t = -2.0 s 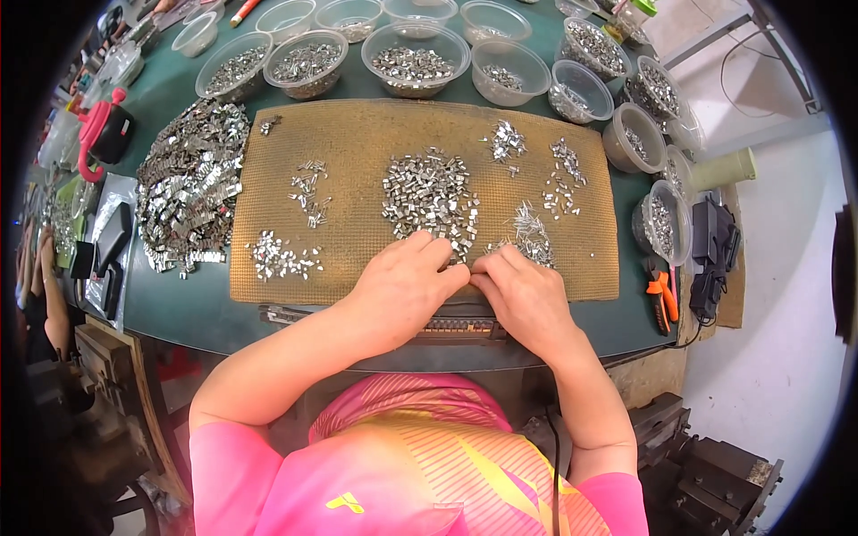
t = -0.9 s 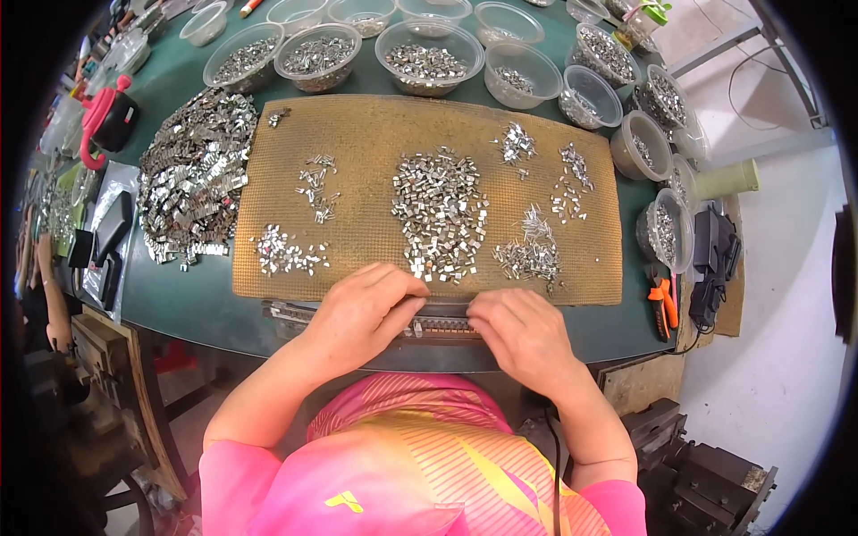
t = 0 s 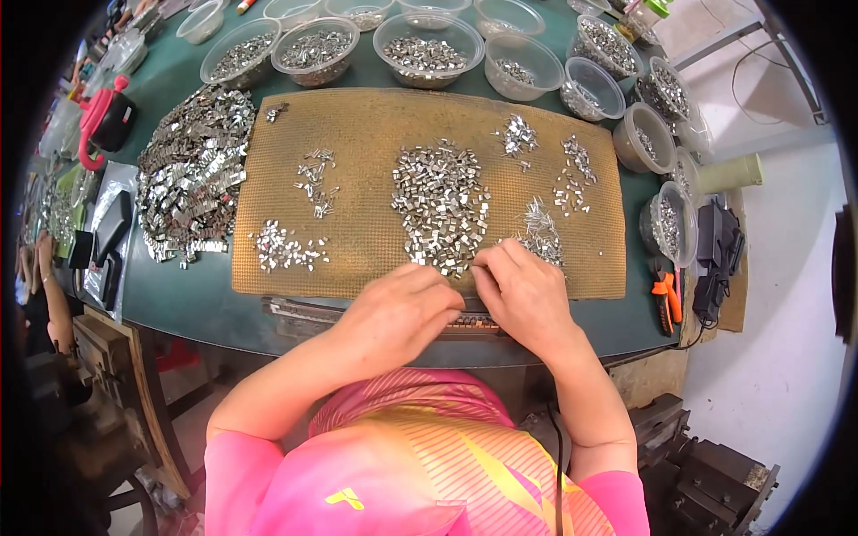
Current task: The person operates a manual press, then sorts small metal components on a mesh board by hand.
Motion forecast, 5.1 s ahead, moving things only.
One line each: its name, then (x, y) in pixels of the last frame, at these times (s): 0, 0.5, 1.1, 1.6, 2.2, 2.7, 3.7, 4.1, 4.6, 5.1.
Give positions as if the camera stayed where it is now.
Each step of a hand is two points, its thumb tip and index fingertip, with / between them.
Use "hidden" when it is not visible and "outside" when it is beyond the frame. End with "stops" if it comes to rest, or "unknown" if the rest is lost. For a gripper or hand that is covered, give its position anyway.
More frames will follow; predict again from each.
left hand: (450, 317)/(453, 305) (442, 280)/(447, 271) (412, 288)/(409, 275) (445, 329)/(449, 320) (416, 281)/(419, 269) (420, 285)/(423, 273) (428, 326)/(428, 318) (413, 323)/(416, 310) (414, 318)/(416, 309) (421, 320)/(417, 309)
right hand: (478, 269)/(484, 264) (478, 284)/(482, 275) (463, 305)/(473, 292) (467, 280)/(474, 276) (447, 327)/(446, 315) (469, 271)/(475, 266) (455, 279)/(452, 270) (502, 308)/(500, 299) (503, 322)/(508, 313) (497, 323)/(506, 313)

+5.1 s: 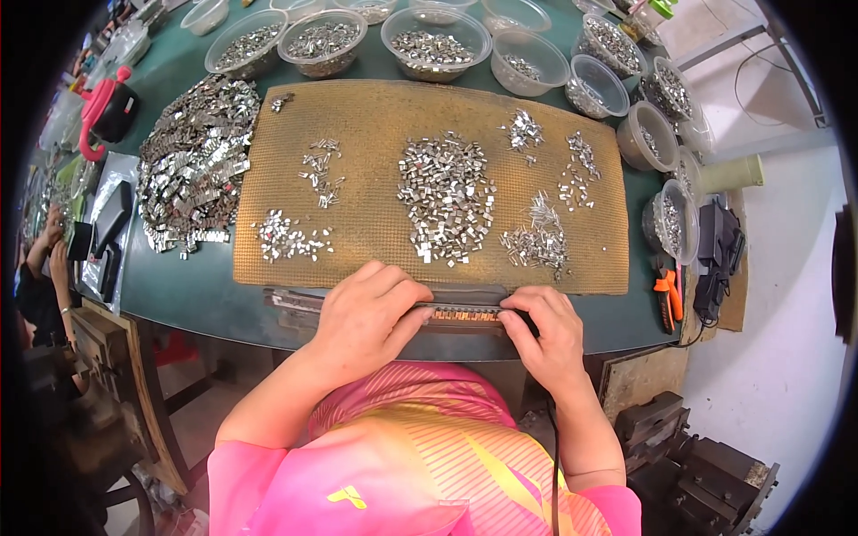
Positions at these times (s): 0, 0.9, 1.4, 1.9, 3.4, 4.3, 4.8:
slotted metal assembly jig: (454, 316) (457, 319) (463, 316) (481, 323) (459, 333) (466, 329) (466, 329)
flat metal jig cover bar: (298, 301) (330, 312) (442, 377) (481, 312) (457, 322) (466, 322) (466, 322)
left hand: (424, 311)/(421, 299) (300, 316)/(287, 290) (435, 386)/(446, 365) (432, 324)/(443, 288) (411, 338)/(409, 308) (342, 186)/(332, 177) (337, 172)/(330, 167)
right hand: (501, 315)/(510, 304) (521, 312)/(521, 302) (534, 318)/(534, 299) (529, 333)/(535, 316) (541, 173)/(539, 162) (555, 254)/(556, 249) (511, 333)/(513, 324)

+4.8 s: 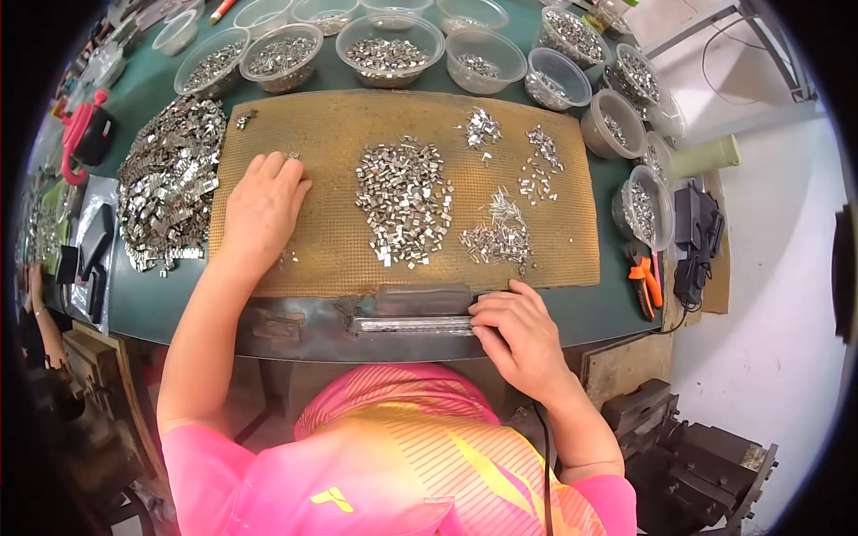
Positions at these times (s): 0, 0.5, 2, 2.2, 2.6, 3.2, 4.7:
left hand: (301, 184)/(293, 179) (300, 212)/(300, 199) (394, 330)/(397, 321) (394, 332)/(396, 324) (399, 331)/(405, 322) (396, 340)/(403, 323) (292, 173)/(288, 169)
right hand: (478, 330)/(478, 322) (480, 333)/(474, 322) (519, 297)/(525, 290) (512, 300)/(517, 294) (502, 310)/(505, 303) (467, 329)/(470, 320) (510, 295)/(517, 287)

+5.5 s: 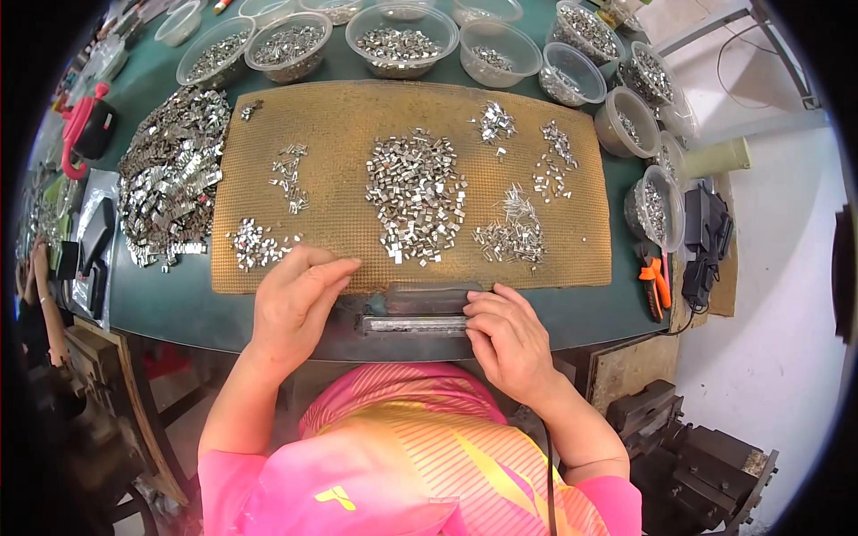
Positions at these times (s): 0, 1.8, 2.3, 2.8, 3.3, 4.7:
slotted metal assembly jig: (422, 327) (422, 327) (444, 331) stops
flat metal jig cover bar: (422, 322) (422, 322) (444, 324) stops
left hand: (342, 279)/(352, 260) (416, 336)/(422, 327) (418, 336)/(423, 325) (413, 344)/(422, 329) (312, 263)/(296, 216) (317, 247)/(310, 240)
right hand: (467, 329)/(470, 320) (525, 297)/(530, 288) (467, 333)/(467, 321) (468, 340)/(466, 328) (398, 265)/(383, 246) (456, 286)/(456, 275)

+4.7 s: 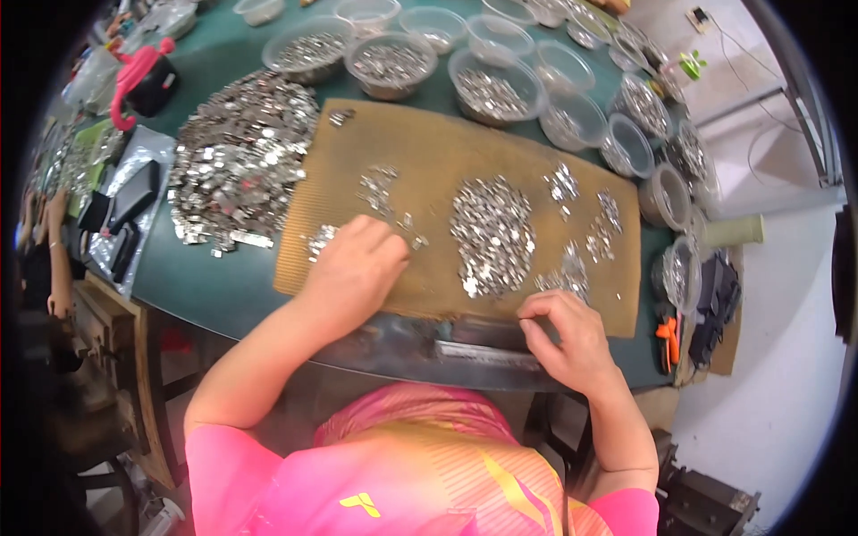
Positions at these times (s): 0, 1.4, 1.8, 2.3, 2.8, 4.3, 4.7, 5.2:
left hand: (399, 267)/(396, 259) (418, 332)/(422, 319) (448, 342)/(451, 331) (483, 364)/(490, 357) (475, 371)/(492, 355) (387, 241)/(375, 231) (380, 237)/(381, 222) (384, 249)/(386, 228)
right hand: (523, 323)/(527, 313) (463, 276)/(456, 260) (436, 242)/(438, 235) (532, 314)/(530, 302) (522, 363)/(524, 354) (457, 268)/(447, 250) (417, 220)/(416, 215) (518, 315)/(515, 304)

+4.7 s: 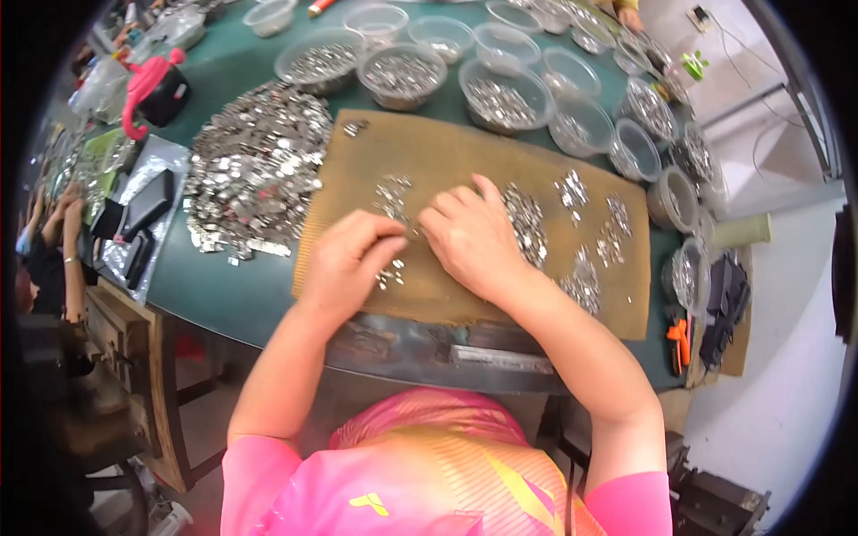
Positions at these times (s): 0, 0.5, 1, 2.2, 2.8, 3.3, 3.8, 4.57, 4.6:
slotted metal assembly jig: (503, 362) (503, 362) (503, 362) (528, 364) (527, 364) (530, 365) (517, 362) (561, 392) (572, 398)
flat metal jig cover bar: (503, 355) (503, 355) (503, 355) (528, 358) (527, 357) (530, 359) (517, 357) (562, 387) (573, 393)
left hand: (397, 244)/(398, 230) (401, 256)/(402, 236) (414, 259)/(417, 249) (506, 366)/(513, 358) (505, 367)/(514, 358) (496, 372)/(514, 358) (478, 375)/(502, 347) (517, 386)/(544, 364) (533, 391)/(561, 370)
right hand: (432, 227)/(431, 223) (531, 319)/(529, 308) (526, 365)/(527, 356) (550, 370)/(553, 349) (538, 375)/(541, 363) (553, 374)/(558, 358) (539, 392)/(550, 355) (567, 430)/(594, 398) (571, 437)/(600, 406)

